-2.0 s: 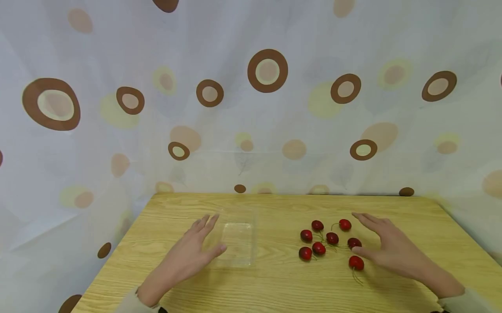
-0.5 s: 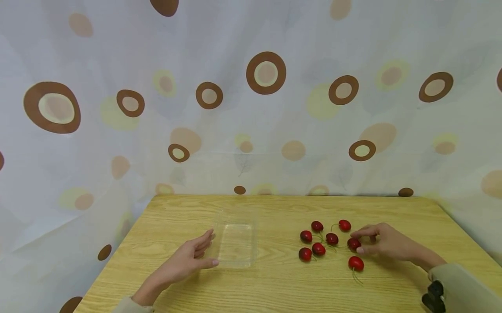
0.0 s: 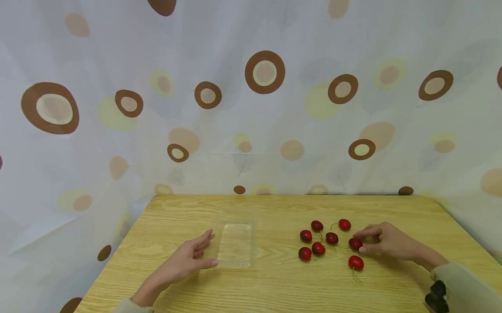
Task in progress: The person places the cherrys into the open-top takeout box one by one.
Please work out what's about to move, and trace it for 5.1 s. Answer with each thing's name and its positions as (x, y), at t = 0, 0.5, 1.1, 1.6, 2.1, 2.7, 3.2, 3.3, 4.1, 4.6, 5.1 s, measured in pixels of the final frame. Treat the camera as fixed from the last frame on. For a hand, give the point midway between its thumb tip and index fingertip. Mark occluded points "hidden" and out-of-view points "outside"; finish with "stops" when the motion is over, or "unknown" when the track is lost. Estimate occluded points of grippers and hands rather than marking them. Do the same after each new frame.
red cherry with stem: (356, 263) (356, 263) (356, 263) (356, 263) (353, 258) (352, 255) (345, 253) (339, 249) (278, 216) (245, 215) (233, 218)
right hand: (356, 240) (355, 240) (364, 244) (362, 277) (368, 273) (371, 260) (362, 248) (357, 243) (297, 211) (263, 209) (250, 212)

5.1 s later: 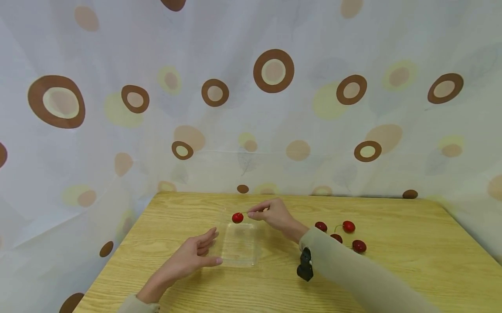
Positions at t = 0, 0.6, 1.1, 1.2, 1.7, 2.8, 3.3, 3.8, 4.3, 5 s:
red cherry with stem: (238, 217) (233, 220) (234, 222) (239, 224) (240, 237) stops
right hand: (254, 211) (248, 213) (248, 215) (249, 215) (272, 202) (344, 242) (342, 247) stops

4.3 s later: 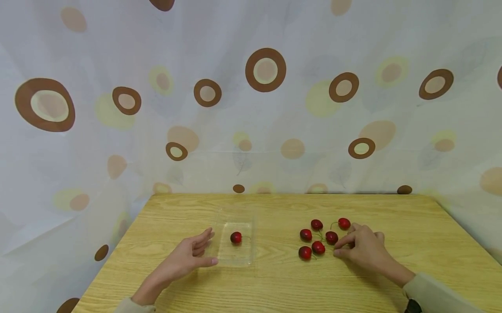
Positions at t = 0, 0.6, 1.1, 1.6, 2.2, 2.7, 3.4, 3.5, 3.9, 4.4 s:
red cherry with stem: (318, 248) (318, 250) (317, 240) (301, 228) (277, 218) (253, 215) (233, 213) (231, 214) (228, 216) (227, 218)
right hand: (335, 248) (337, 247) (336, 239) (321, 227) (297, 216) (273, 211) (252, 209) (251, 210) (247, 211) (245, 213)

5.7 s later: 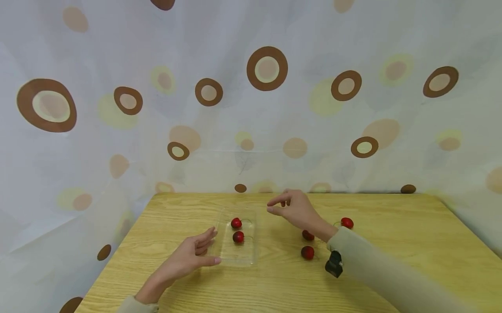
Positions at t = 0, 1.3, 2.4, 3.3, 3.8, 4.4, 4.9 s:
red cherry with stem: (307, 253) (307, 253) (308, 253) (299, 240) (281, 227) (255, 219) (240, 216)
right hand: (273, 206) (321, 256) (318, 254) (312, 236) (295, 223) (270, 214) (255, 212)

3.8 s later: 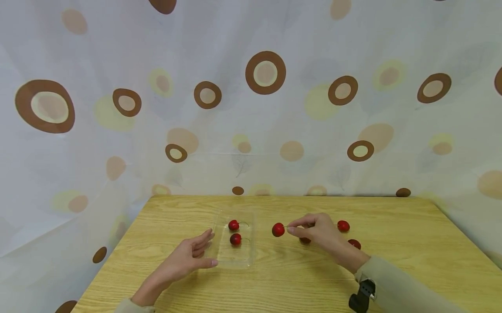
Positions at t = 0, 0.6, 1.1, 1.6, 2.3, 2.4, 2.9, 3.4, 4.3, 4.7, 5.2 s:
red cherry with stem: (278, 230) (252, 221) (238, 218) (231, 221) (227, 223) (227, 223) (226, 223) (226, 246) stops
right hand: (292, 225) (268, 216) (252, 214) (244, 215) (240, 218) (240, 218) (238, 219) (246, 213) (316, 206) (336, 214) (341, 227)

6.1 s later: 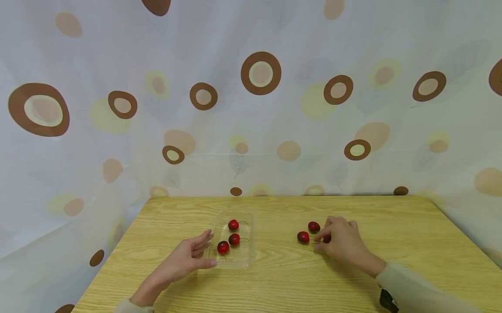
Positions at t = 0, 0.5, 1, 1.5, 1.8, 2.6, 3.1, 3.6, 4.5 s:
dark red cherry with stem: (328, 239) (325, 239) (325, 238) (317, 249) (317, 248) (305, 240) (284, 227) (260, 217) (234, 217)
right hand: (315, 242) (313, 244) (314, 238) (331, 237) (336, 243) (325, 231) (305, 218) (283, 210) (255, 208)

